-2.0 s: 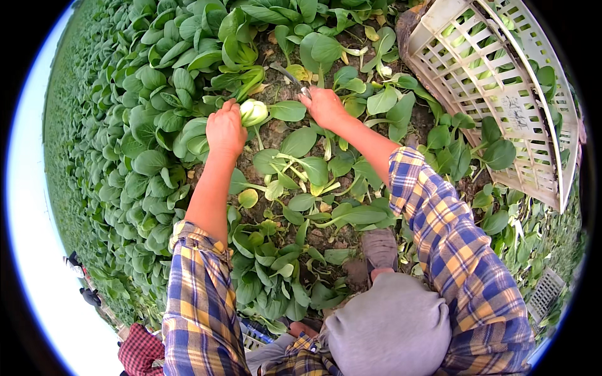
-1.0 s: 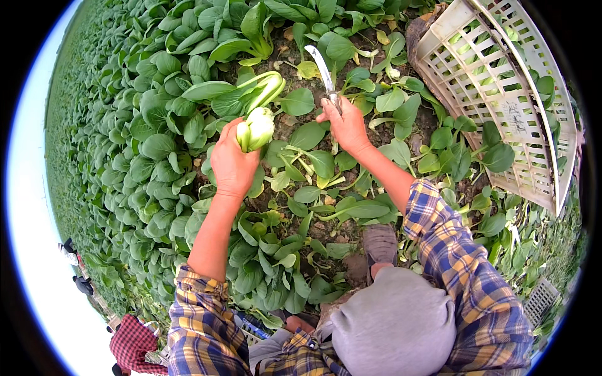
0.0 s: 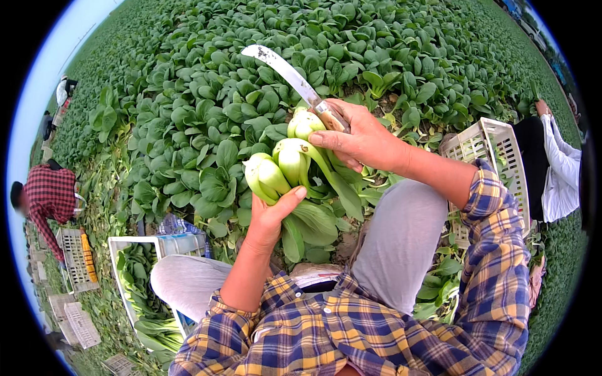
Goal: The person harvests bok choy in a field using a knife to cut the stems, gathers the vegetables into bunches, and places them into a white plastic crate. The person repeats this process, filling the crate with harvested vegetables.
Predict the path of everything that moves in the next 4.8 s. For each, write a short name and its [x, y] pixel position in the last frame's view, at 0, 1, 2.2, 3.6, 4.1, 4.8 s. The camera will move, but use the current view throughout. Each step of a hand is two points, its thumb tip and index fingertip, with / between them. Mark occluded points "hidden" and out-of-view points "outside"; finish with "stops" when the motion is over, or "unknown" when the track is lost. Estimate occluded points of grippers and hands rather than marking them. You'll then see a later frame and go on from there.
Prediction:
curved harvesting knife: [299, 85] [154, 231] [299, 96] [376, 178] [347, 215] [334, 215]
bunch of bok choy: [293, 174] [202, 294] [174, 314] hidden hidden hidden
left hand: [299, 193]/[290, 162] [193, 304]/[214, 270] [176, 319]/[174, 293] [142, 273]/[141, 263] [315, 228]/[319, 208] [303, 228]/[305, 216]
right hand: [311, 137]/[317, 129] [178, 252]/[200, 245] [316, 122]/[324, 129] [385, 197]/[392, 198] [360, 227]/[364, 223] [337, 222]/[343, 220]

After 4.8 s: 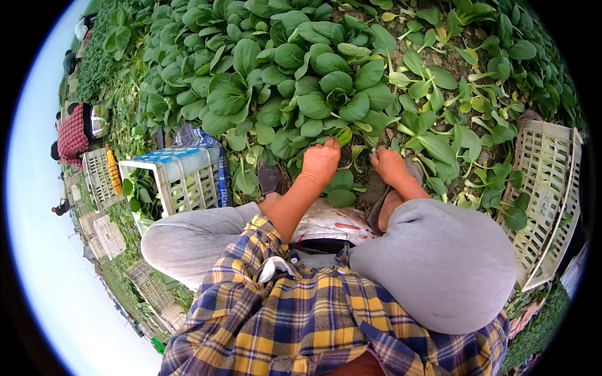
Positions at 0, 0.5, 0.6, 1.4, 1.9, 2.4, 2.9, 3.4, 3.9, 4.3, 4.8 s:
curved harvesting knife: [371, 147] [378, 129] [380, 123] [399, 72] [427, 132] [400, 126] [375, 122] [370, 117] [366, 111] [356, 110] [365, 102]
large bunch of bok choy: [339, 137] [339, 149] [335, 159] [374, 130] [351, 179] [378, 132] [335, 139] [402, 136] [339, 97] [333, 114] [330, 119]
left hand: [330, 155]/[334, 141] [331, 163]/[331, 155] [323, 168]/[326, 161] [381, 161]/[351, 104] [364, 196]/[355, 175] [361, 135]/[364, 121] [318, 145]/[325, 122] [385, 141]/[383, 130] [321, 98]/[325, 92] [315, 116]/[321, 106] [314, 123]/[325, 105]
right hand: [372, 157]/[380, 156] [380, 162]/[386, 161] [382, 162]/[388, 161] [388, 122]/[386, 97] [422, 153]/[423, 154] [379, 185]/[383, 179] [379, 140]/[385, 141] [372, 137]/[370, 128] [370, 132]/[379, 130] [362, 123]/[365, 125] [368, 120]/[374, 121]

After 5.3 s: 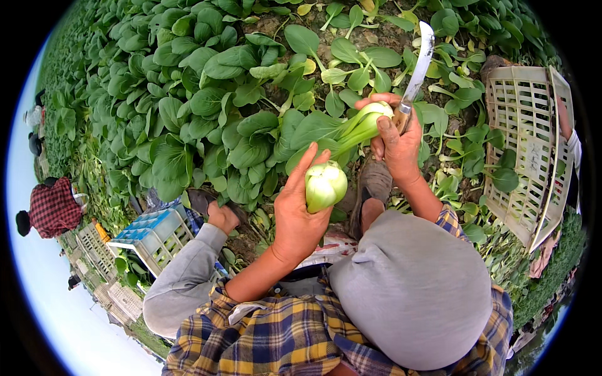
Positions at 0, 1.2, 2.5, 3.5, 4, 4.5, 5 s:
curved harvesting knife: [417, 77] [306, 124] hidden [102, 154] [153, 195] [128, 112] [226, 109]
large bunch of bok choy: [324, 184] [283, 179] [296, 170] [216, 230] [190, 221] [190, 179] [87, 181]
left hand: [331, 189]/[330, 157] [265, 192]/[266, 171] [285, 183]/[280, 165] [215, 233]/[224, 201] [199, 223]/[186, 194] [184, 186]/[187, 138] [71, 187]/[76, 154]
right hand: [381, 116]/[377, 99] [319, 136]/[328, 136] [336, 131]/[342, 130] [157, 206]/[188, 167] [216, 240]/[225, 198] [167, 169]/[175, 123] [52, 167]/[48, 113]

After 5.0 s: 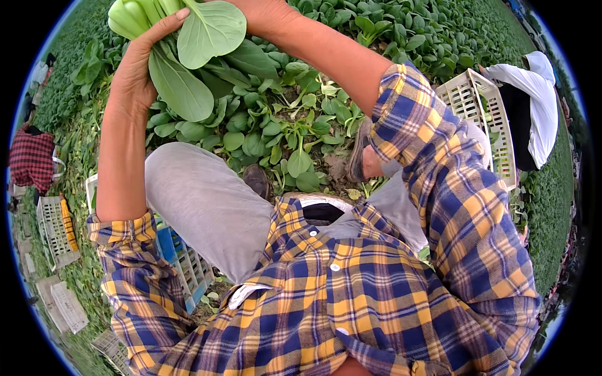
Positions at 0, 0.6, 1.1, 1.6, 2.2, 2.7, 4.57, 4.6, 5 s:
curved harvesting knife: [295, 56] [314, 95] [318, 158] [305, 150] [334, 125] [364, 92] [292, 140] [292, 141] [285, 142]
large bunch of bok choy: [179, 33] [288, 153] [282, 178] [260, 176] [271, 171] [283, 148] [245, 177] stops
left hand: [177, 17]/[183, 14] [282, 170]/[290, 150] [260, 178]/[267, 168] [241, 174]/[250, 158] [264, 179]/[274, 155] [285, 165]/[293, 130] [228, 179]/[236, 164] stops
right hand: outside [323, 111]/[334, 114] [325, 164]/[334, 164] [306, 159]/[316, 166] [330, 143]/[326, 153] [343, 116]/[352, 116] [297, 152]/[306, 155] [298, 155]/[308, 157] [291, 152]/[301, 154]

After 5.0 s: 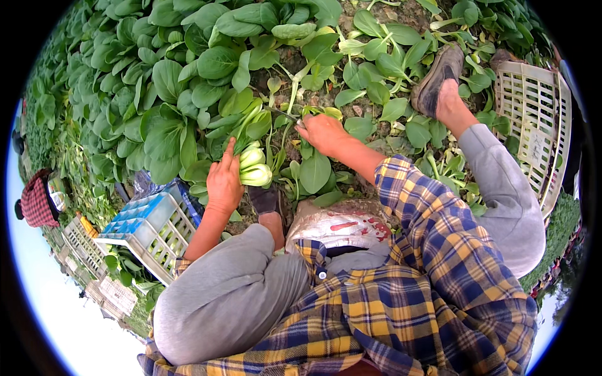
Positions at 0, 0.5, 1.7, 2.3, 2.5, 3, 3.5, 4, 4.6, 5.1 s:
curved harvesting knife: [288, 117] [304, 104] [361, 19] outside [201, 98] [53, 320] [42, 266] [192, 92] [253, 81] [290, 112]
large bunch of bok choy: [250, 167] [245, 175] [216, 282] [255, 286] [235, 289] [199, 322] [126, 310] [166, 274] [168, 280] hidden
left hand: [233, 178]/[239, 157] [237, 183]/[235, 165] [207, 284]/[187, 279] [285, 295]/[229, 252] [250, 306]/[221, 258] [228, 361]/[164, 305] [136, 312]/[111, 311] [181, 283]/[158, 262] [190, 298]/[160, 259] [162, 271]/[156, 256]
right hand: [297, 129]/[309, 127] [313, 129]/[321, 131] [393, 188]/[279, 83] [357, 120]/[329, 30] [273, 230]/[246, 113] [167, 354]/[114, 273] [79, 298]/[77, 240] [220, 145]/[229, 112] [267, 119]/[271, 103] [301, 132]/[310, 126]

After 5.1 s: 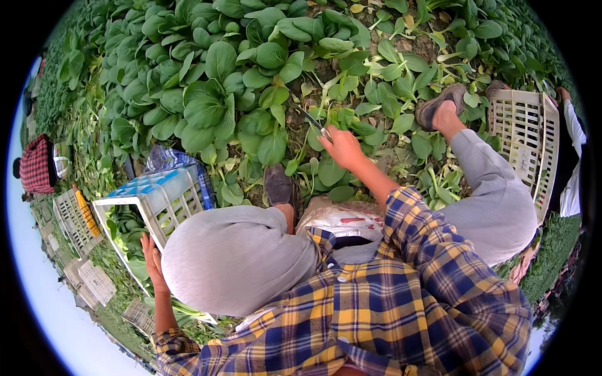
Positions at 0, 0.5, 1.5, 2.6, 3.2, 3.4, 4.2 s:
curved harvesting knife: [312, 120] [301, 115] [305, 106] [356, 84] [331, 72] [327, 72] [327, 75]
small bok choy: [265, 122] [265, 122] [271, 137] [342, 92] [285, 72] [282, 74] [279, 74]
leafy bok choy plant: [299, 33] [299, 33] [299, 33] [299, 33] [300, 44] stops
left hand: [157, 250]/[154, 235] [293, 145]/[292, 139] [267, 161]/[264, 153] [313, 85]/[327, 83] [263, 71]/[273, 64] [260, 73]/[270, 67] [260, 77]/[268, 68]
right hand: [319, 140]/[328, 137] [308, 123]/[316, 121] [319, 128]/[328, 123] [350, 99]/[354, 108] [329, 85]/[334, 97] [326, 85]/[331, 96] [327, 91]/[332, 104]

